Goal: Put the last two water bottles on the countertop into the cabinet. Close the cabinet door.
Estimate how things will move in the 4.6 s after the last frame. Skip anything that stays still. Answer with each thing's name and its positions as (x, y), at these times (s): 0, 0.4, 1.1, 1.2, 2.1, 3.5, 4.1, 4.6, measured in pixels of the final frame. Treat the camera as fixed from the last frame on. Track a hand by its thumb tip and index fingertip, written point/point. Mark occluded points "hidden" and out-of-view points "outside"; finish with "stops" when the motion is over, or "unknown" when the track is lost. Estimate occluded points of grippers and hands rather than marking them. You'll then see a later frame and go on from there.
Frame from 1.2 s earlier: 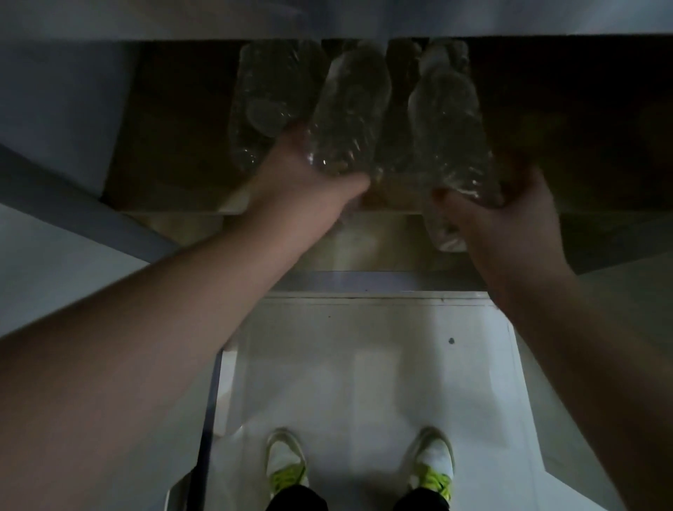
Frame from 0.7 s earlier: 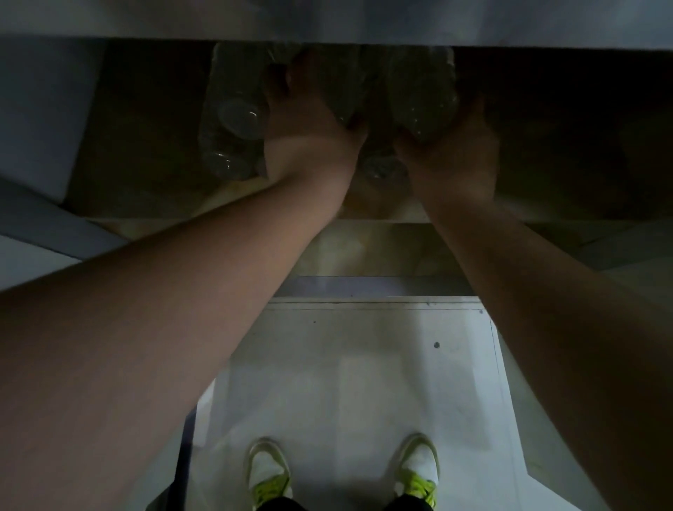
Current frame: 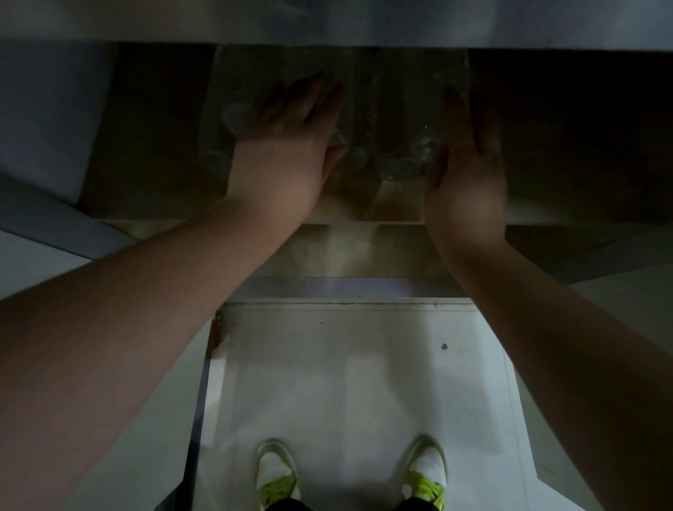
pale green cabinet door: (147, 443) (147, 443) (147, 443) (147, 443) (147, 443) outside (92, 378) (167, 324)
pale green cabinet door: (631, 308) (631, 308) (631, 308) (631, 308) (631, 308) outside outside outside
left hand: (334, 144)/(329, 85) (335, 184)/(337, 107) outside/(308, 401) outside unknown
right hand: (445, 147)/(455, 84) (435, 178)/(463, 102) outside/(638, 408) outside unknown

